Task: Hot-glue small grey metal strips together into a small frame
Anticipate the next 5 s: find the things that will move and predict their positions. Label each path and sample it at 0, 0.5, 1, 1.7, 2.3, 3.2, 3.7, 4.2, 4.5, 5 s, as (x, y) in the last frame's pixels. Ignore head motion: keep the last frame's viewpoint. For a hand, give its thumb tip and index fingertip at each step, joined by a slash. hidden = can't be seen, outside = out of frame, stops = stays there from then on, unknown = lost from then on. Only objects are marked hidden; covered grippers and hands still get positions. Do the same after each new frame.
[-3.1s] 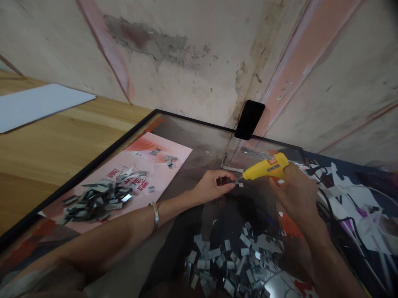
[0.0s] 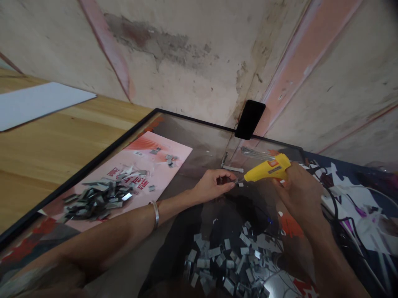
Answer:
yellow hot glue gun: (270, 168) (269, 168) (269, 168) (268, 168) (269, 168) (280, 161) (286, 171) (288, 175) stops
right hand: (276, 177)/(282, 175) (274, 177)/(280, 175) (274, 176)/(279, 173) (271, 177)/(279, 174) (273, 177)/(280, 174) (279, 171)/(288, 167) (285, 177)/(291, 179) (256, 185)/(252, 180) (245, 186)/(242, 183) (240, 186)/(239, 186)

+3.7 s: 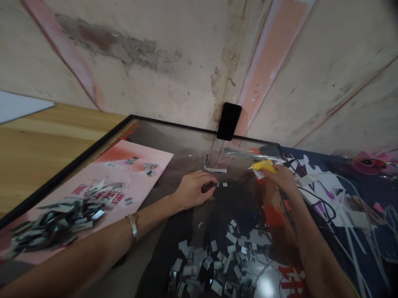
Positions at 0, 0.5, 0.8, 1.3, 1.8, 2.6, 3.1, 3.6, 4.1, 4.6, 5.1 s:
right hand: (265, 172)/(271, 173) (238, 183)/(234, 179) (228, 185)/(226, 182) (224, 186)/(222, 186) (223, 186)/(222, 186) (224, 185)/(221, 187) (224, 186)/(222, 189) (224, 186)/(220, 184) stops

